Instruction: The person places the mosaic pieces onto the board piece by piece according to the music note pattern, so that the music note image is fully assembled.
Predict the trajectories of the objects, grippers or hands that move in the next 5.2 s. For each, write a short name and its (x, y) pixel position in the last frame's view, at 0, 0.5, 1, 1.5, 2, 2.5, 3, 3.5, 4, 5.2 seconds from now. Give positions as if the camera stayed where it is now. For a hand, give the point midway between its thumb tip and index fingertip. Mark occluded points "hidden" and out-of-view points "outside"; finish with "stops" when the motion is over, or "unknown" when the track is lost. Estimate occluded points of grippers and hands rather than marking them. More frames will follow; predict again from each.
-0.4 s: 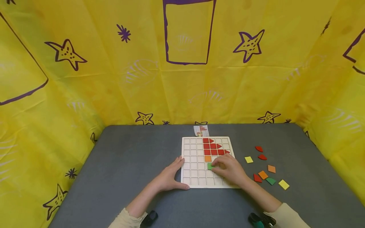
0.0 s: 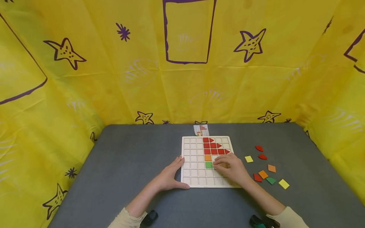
orange square tile: (263, 174) (262, 174) (262, 174) (255, 171) (230, 168) (212, 173) (209, 173) stops
red quarter-circle tile: (257, 178) (257, 178) (257, 178) (257, 178) (257, 178) (257, 178) (257, 178) (256, 178) (254, 178) (250, 176)
right hand: (214, 168) (249, 170) (261, 178) (255, 173) (230, 172) (211, 176) (209, 177) (232, 172) (253, 179) (247, 179)

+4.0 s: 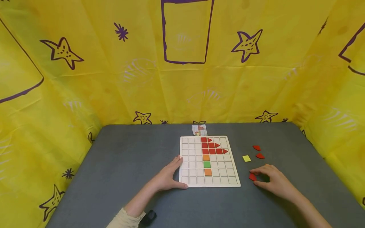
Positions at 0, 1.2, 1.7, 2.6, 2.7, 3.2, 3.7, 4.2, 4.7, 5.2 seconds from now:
red quarter-circle tile: (252, 177) (248, 175) (221, 178) (208, 180) stops
right hand: (251, 178) (245, 178) (218, 181) (208, 182) (208, 182) (204, 184) (206, 183) (209, 182) (242, 160) (244, 161)

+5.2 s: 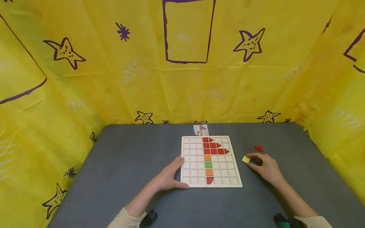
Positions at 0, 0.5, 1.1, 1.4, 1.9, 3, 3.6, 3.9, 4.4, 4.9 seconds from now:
yellow square tile: (246, 160) (231, 162) (203, 172) stops
yellow square tile: (283, 184) (283, 184) (283, 184) (283, 184) (283, 184) (282, 181) (243, 169) (222, 174) (202, 180) (202, 180)
right hand: (246, 161) (230, 164) (203, 176) (201, 176) (222, 168) (282, 184) (244, 171) (222, 177) (203, 185) (204, 182)

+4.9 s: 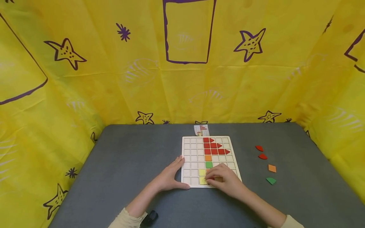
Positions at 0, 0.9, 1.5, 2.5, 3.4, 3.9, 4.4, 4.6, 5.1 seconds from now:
orange square tile: (272, 168) (271, 168) (254, 163) (197, 174) stops
green quarter-circle tile: (271, 181) (271, 181) (271, 181) (271, 181) (271, 181) (270, 180) (268, 179) (263, 174) (261, 174)
right hand: (205, 183) (270, 167) (254, 164) (193, 177) (212, 172) (250, 176) (269, 181) (263, 176) (260, 177)

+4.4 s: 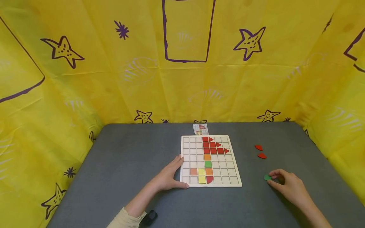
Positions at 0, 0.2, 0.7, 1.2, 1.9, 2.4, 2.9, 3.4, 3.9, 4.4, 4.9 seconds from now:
green quarter-circle tile: (267, 178) (263, 173) (260, 173) (241, 169) (200, 179) (194, 179) stops
red curved triangular tile: (262, 156) (262, 156) (262, 156) (262, 156) (262, 156) (262, 156) (262, 156) (262, 156) (262, 155) (252, 154) (252, 153)
right hand: (267, 180) (262, 176) (259, 176) (241, 172) (200, 183) (193, 184) (200, 176) (245, 156) (262, 158) (257, 157) (249, 154)

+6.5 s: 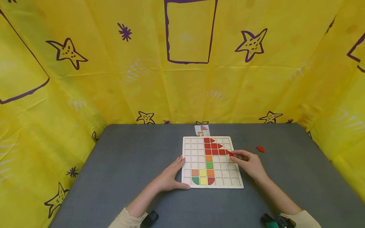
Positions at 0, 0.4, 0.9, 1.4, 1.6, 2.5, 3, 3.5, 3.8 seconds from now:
red curved triangular tile: (231, 155) (206, 163) (202, 165) stops
red curved triangular tile: (261, 149) (261, 149) (261, 149) (261, 149) (261, 149) (258, 149) (254, 148) (249, 147) (238, 148)
right hand: (229, 157) (203, 165) (200, 168) (212, 159) (230, 153) (261, 151) (256, 150) (250, 150) (238, 151)

